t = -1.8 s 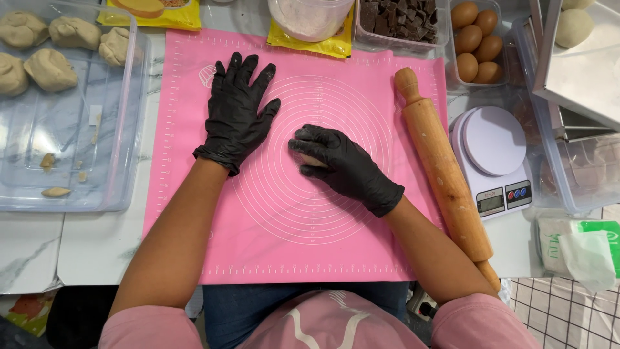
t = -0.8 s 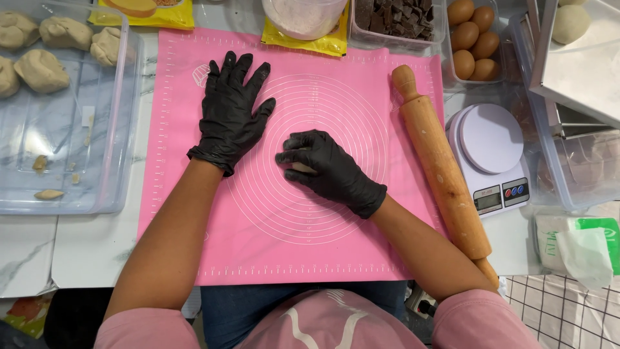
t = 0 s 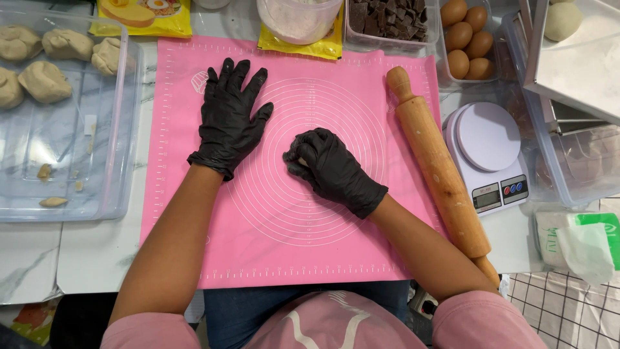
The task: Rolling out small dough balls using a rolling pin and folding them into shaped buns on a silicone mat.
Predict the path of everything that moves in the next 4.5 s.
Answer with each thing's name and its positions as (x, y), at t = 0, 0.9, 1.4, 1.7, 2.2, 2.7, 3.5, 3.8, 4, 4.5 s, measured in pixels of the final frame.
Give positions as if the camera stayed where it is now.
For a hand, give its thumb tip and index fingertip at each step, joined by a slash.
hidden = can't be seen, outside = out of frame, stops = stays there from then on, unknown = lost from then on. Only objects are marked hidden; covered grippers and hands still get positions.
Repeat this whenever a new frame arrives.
small pale dough ball: (304, 160) (314, 158) (300, 155) (302, 153) (300, 156) (305, 160) (312, 148) (309, 151) (311, 156) (307, 156)
right hand: (288, 164)/(288, 153) (298, 175)/(292, 139) (289, 160)/(282, 149) (288, 155)/(285, 150) (284, 166)/(281, 154) (283, 179)/(283, 153) (314, 163)/(302, 110) (295, 175)/(284, 145) (295, 193)/(282, 141) (293, 165)/(286, 154)

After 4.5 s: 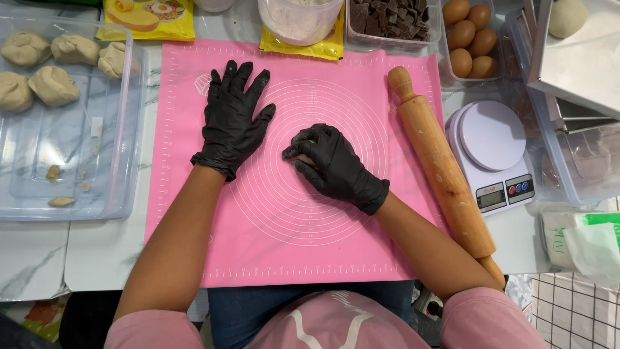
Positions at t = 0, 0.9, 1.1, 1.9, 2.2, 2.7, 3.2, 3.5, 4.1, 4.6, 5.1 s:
right hand: (293, 166)/(286, 155) (296, 206)/(282, 138) (287, 179)/(280, 145) (291, 181)/(278, 147) (294, 171)/(288, 136) (303, 152)/(295, 118) (309, 144)/(304, 112) (309, 143)/(300, 116) (291, 171)/(283, 133) (300, 175)/(280, 147) (302, 178)/(294, 131)

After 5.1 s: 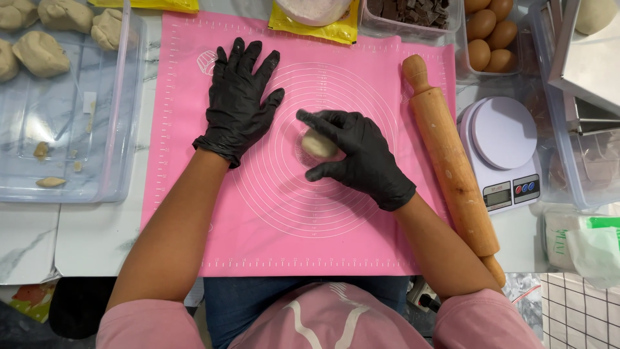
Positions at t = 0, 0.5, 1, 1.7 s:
right hand: (309, 168)/(304, 117) (301, 177)/(297, 123) (307, 172)/(292, 136) (304, 177)/(294, 135)

